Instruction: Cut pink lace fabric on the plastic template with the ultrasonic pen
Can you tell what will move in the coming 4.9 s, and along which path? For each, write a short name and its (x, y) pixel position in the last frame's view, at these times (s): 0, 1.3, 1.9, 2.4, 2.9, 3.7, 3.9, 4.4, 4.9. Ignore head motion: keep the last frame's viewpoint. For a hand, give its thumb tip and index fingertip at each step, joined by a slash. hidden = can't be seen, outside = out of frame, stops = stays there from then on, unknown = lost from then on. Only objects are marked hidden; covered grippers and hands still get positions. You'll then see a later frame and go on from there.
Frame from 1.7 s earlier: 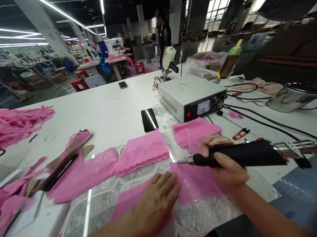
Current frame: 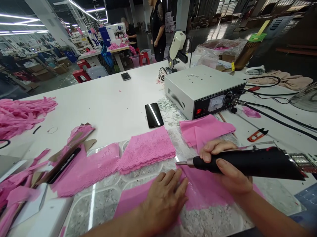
black ultrasonic pen: (247, 163) (251, 173) (256, 179) (301, 172) (282, 170) outside outside (316, 169) outside
left hand: (189, 195)/(188, 181) (194, 231)/(193, 210) (193, 233)/(195, 215) (182, 195)/(187, 184) (182, 190)/(187, 176) stops
right hand: (217, 158)/(215, 155) (229, 172)/(224, 166) (231, 181)/(225, 177) (274, 162)/(267, 155) (250, 161)/(244, 155) (290, 158)/(285, 151) (280, 161)/(275, 154) (273, 161)/(271, 157) (306, 163)/(302, 156)

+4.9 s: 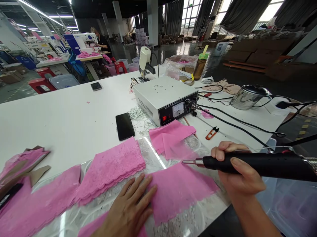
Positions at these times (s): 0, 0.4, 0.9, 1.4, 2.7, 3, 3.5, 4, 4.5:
black ultrasonic pen: (255, 165) (255, 164) (255, 163) (304, 181) (279, 171) (309, 180) (312, 186) outside outside
right hand: (232, 158)/(229, 153) (231, 158)/(228, 153) (228, 157)/(226, 154) (270, 172)/(265, 165) (244, 165)/(241, 160) (271, 171)/(264, 163) (271, 178)/(264, 168) (305, 187)/(291, 176) (305, 192)/(290, 180)

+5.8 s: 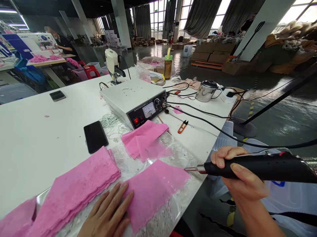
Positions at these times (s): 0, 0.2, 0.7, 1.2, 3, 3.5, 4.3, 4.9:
black ultrasonic pen: (257, 168) (264, 167) (241, 163) hidden hidden hidden hidden hidden
pink layered lace panel: (154, 191) (154, 191) (155, 196) (132, 229) outside outside outside outside
pink scalloped lace piece: hidden hidden hidden hidden hidden hidden (84, 190) (76, 200)
left hand: (126, 215)/(135, 192) (124, 214)/(137, 194) (181, 178)/(187, 177) (135, 201)/(130, 207) outside outside (38, 236)/outside outside
right hand: (234, 165)/(229, 159) (241, 157)/(238, 150) (233, 146)/(237, 142) (182, 214)/(180, 199) unknown

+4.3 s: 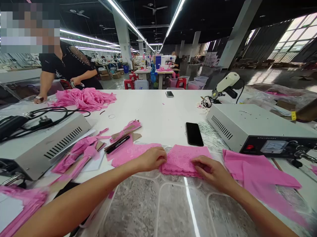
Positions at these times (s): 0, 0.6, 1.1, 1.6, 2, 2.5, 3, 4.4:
pink scalloped lace piece: (186, 159) (185, 161) (169, 217) (168, 211) stops
pink scalloped lace piece: hidden hidden (186, 162) (186, 162) (187, 161) (186, 163) (185, 163) (300, 222)
left hand: (164, 160)/(164, 164) (159, 171)/(159, 177) (133, 217)/(130, 225) (164, 165)/(163, 170) (164, 163)/(164, 168) (168, 166)/(168, 162) (167, 160)/(167, 161) (231, 214)/(230, 220)
right hand: (195, 164)/(191, 164) (209, 172)/(197, 164) (209, 223)/(193, 219) (197, 170)/(190, 166) (197, 169)/(190, 168) (170, 165)/(168, 168) (168, 162)/(170, 167) outside

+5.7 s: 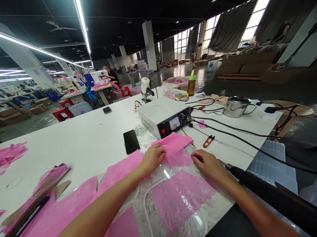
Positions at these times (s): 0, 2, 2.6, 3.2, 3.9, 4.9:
plain pink mesh piece: (176, 150) (190, 186) (178, 195) (175, 193) (176, 202) (176, 202)
plain pink mesh piece: hidden (173, 148) (173, 148) (173, 148) (171, 151) (145, 177)
left hand: (168, 154)/(166, 151) (198, 207)/(194, 192) (163, 201)/(154, 198) (162, 200)/(159, 199) (157, 168)/(158, 167) (136, 170)/(136, 175)
right hand: (193, 156)/(191, 159) (199, 163)/(196, 164) (205, 181)/(204, 186) (205, 180)/(207, 187) (183, 160)/(184, 161) (154, 174)/(155, 177)

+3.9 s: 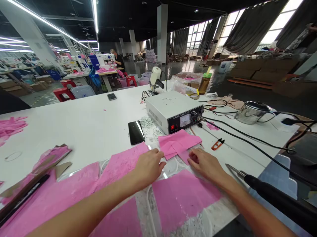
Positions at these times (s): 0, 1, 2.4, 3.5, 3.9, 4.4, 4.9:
plain pink mesh piece: (177, 147) (152, 170) outside outside outside outside outside
left hand: (163, 162)/(163, 161) (145, 162)/(145, 168) outside (108, 235)/(125, 231) (132, 224)/(141, 231) (129, 226)/(133, 236) (127, 221)/(134, 226)
right hand: (190, 158)/(190, 159) (161, 169)/(161, 172) (144, 234)/outside outside outside outside/(139, 231) outside

